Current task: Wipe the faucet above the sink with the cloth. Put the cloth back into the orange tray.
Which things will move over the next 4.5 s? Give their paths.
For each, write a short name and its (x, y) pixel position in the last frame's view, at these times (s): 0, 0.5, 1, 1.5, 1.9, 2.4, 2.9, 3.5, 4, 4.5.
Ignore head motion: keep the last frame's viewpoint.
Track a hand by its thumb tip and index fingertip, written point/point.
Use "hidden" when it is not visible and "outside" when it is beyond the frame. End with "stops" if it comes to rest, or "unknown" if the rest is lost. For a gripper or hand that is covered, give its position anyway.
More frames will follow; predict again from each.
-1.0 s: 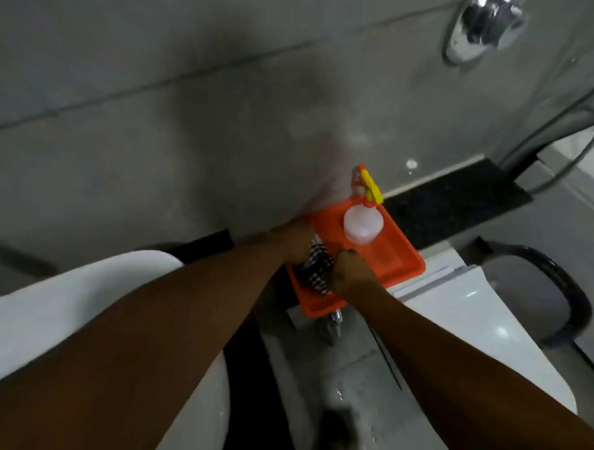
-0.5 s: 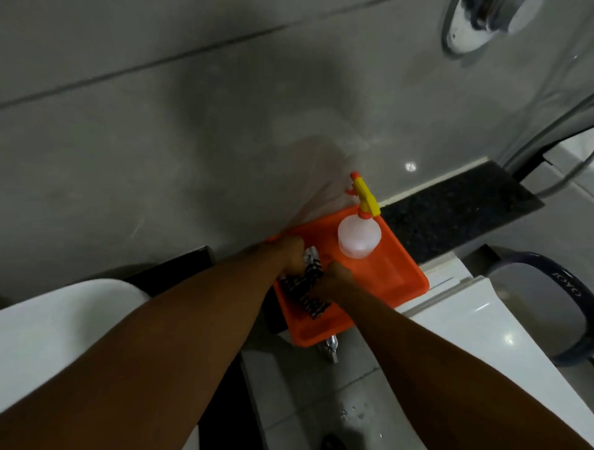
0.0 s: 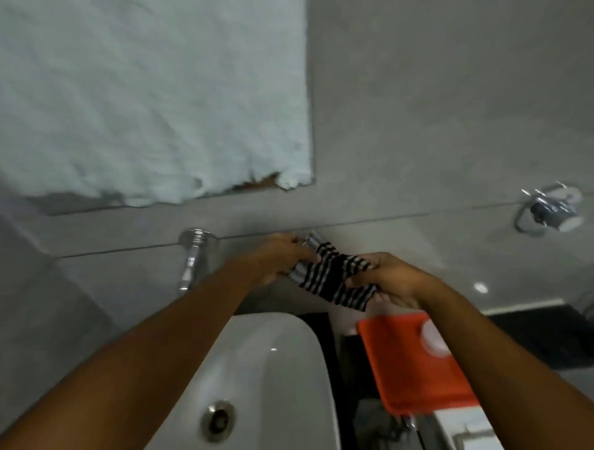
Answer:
black and white checked cloth: (332, 275) (188, 247) (195, 247) (203, 242) (189, 307) (200, 254) (186, 314) (253, 350) (393, 349) (389, 354)
left hand: (320, 262)/(317, 259) (163, 249)/(153, 251) (203, 248)/(212, 256) (208, 268)/(192, 261) (197, 307)/(193, 297) (206, 238)/(212, 253) (193, 323)/(195, 304) (235, 345)/(249, 335) (389, 328)/(387, 317) (393, 333)/(384, 316)
right hand: (348, 289)/(336, 276) (205, 243)/(213, 233) (253, 242)/(241, 213) (248, 242)/(237, 212) (247, 242)/(236, 213) (248, 242)/(238, 213) (227, 261)/(229, 236) (260, 350)/(262, 348) (403, 369)/(403, 374) (395, 362)/(403, 348)

